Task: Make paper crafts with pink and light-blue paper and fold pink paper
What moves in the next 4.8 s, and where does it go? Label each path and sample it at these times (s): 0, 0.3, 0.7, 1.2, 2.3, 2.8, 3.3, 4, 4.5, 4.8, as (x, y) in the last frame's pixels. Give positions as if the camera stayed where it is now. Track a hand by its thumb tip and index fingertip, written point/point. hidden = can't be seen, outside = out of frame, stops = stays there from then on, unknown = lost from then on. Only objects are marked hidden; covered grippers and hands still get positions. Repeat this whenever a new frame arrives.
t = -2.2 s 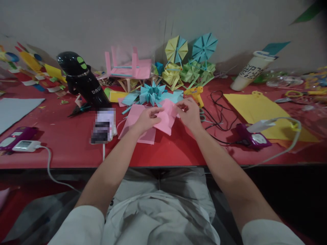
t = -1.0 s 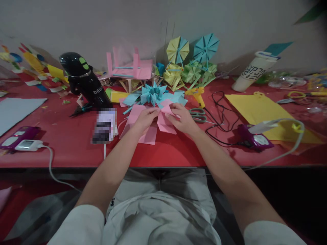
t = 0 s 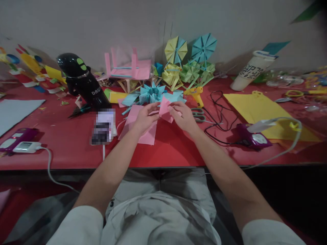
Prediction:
creased pink origami paper: (166, 110) (166, 111) (168, 117) (165, 113) (165, 112) (163, 108) (164, 109) (161, 107) stops
left hand: (161, 117)/(162, 104) (161, 109)/(163, 108) (166, 115)/(162, 111) (163, 119)/(160, 117) (162, 112)/(161, 116) (162, 109)/(160, 113) (157, 107)/(157, 113) (156, 105)/(155, 110) (159, 107)/(157, 106) (157, 105)/(157, 105)
right hand: (169, 107)/(168, 115) (170, 108)/(165, 115) (170, 118)/(163, 116) (166, 114)/(163, 111) (163, 115)/(158, 115) (162, 116)/(157, 115) (169, 106)/(170, 100) (165, 114)/(165, 113) stops

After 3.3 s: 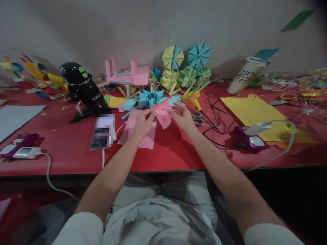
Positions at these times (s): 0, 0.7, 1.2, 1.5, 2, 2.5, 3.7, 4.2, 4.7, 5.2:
left hand: (156, 112)/(155, 117) (155, 110)/(154, 115) (158, 112)/(155, 110) (156, 110)/(156, 109) (162, 115)/(157, 116) (162, 115)/(157, 114) (162, 117)/(158, 115) (163, 118)/(158, 116) (159, 112)/(157, 112) (156, 115)/(155, 116)
right hand: (167, 110)/(168, 104) (163, 119)/(164, 117) (163, 119)/(163, 117) (163, 119)/(163, 116) (163, 121)/(162, 118) (162, 118)/(164, 120) (164, 116)/(165, 119) (162, 118)/(165, 120) (166, 114)/(168, 117) (169, 111)/(170, 117)

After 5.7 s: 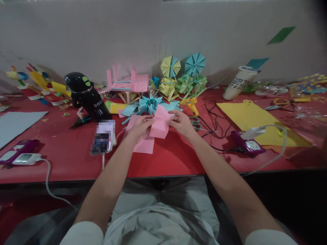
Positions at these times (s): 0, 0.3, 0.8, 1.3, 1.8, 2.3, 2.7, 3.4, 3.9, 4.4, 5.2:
creased pink origami paper: (160, 122) (161, 128) (158, 129) (162, 138) (163, 135) (162, 134) (159, 134) (161, 134) (162, 133) (161, 130) (161, 126)
left hand: (156, 120)/(155, 118) (159, 123)/(159, 123) (155, 119)/(155, 121) (165, 130)/(164, 123) (162, 130)/(164, 127) (160, 127)/(163, 126) (159, 125)/(161, 123) (162, 126)/(162, 124) (161, 127)/(161, 126) (157, 125)/(159, 122) (155, 122)/(156, 118)
right hand: (166, 122)/(167, 116) (164, 124)/(164, 119) (168, 124)/(161, 122) (161, 126)/(162, 128) (163, 124)/(166, 125) (163, 123)/(166, 122) (159, 128)/(158, 126) (161, 126)/(160, 125) (163, 123)/(168, 126) unknown

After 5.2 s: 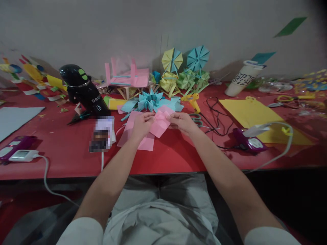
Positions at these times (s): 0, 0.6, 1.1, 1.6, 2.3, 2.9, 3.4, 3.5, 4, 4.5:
creased pink origami paper: (161, 122) (162, 124) (161, 126) (162, 126) (161, 124) (161, 123) (162, 126) (162, 127) (164, 130) (164, 129)
left hand: (155, 118)/(156, 114) (157, 119)/(158, 115) (158, 120)/(161, 118) (162, 121)/(159, 117) (160, 119)/(158, 116) (161, 120)/(158, 116) (163, 122)/(161, 119) (164, 122)/(161, 119) (163, 119)/(159, 123) (165, 120)/(157, 127)
right hand: (164, 117)/(167, 120) (165, 116)/(165, 120) (165, 115)/(165, 121) (164, 115)/(165, 121) (162, 118)/(174, 124) (163, 119)/(166, 124) stops

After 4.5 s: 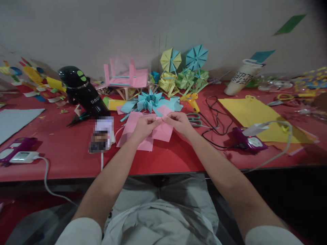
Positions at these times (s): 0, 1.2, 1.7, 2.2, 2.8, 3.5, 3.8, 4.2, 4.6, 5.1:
creased pink origami paper: (163, 129) (163, 132) (157, 127) (162, 119) (161, 121) (162, 121) (161, 122) (158, 117) (159, 118) (159, 120)
left hand: (164, 120)/(156, 127) (165, 122)/(156, 129) (152, 116)/(153, 115) (156, 120)/(155, 119) (156, 122)/(152, 118) (154, 123)/(156, 119) (155, 122)/(156, 119) (154, 120)/(151, 114) (157, 120)/(156, 115) (154, 122)/(156, 116)
right hand: (162, 118)/(166, 124) (163, 118)/(164, 120) (156, 143)/(151, 120) (163, 115)/(163, 118) (166, 117)/(170, 115) (165, 115)/(172, 118) (164, 115)/(172, 119) (161, 122)/(158, 118) (164, 121)/(156, 120) (163, 123)/(155, 122)

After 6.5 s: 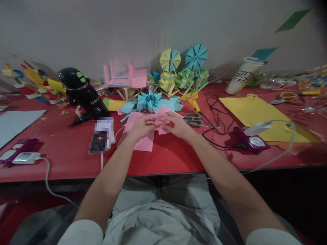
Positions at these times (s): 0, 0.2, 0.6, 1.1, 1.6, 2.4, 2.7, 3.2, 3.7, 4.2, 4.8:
right hand: (161, 127)/(157, 121) (161, 126)/(162, 119) (162, 124)/(164, 120) (165, 128)/(167, 126) (166, 127)/(165, 125) (164, 125)/(171, 127) (165, 124)/(172, 126) (167, 125)/(170, 126) (166, 124)/(171, 127) (165, 122)/(171, 124) (164, 120)/(172, 126)

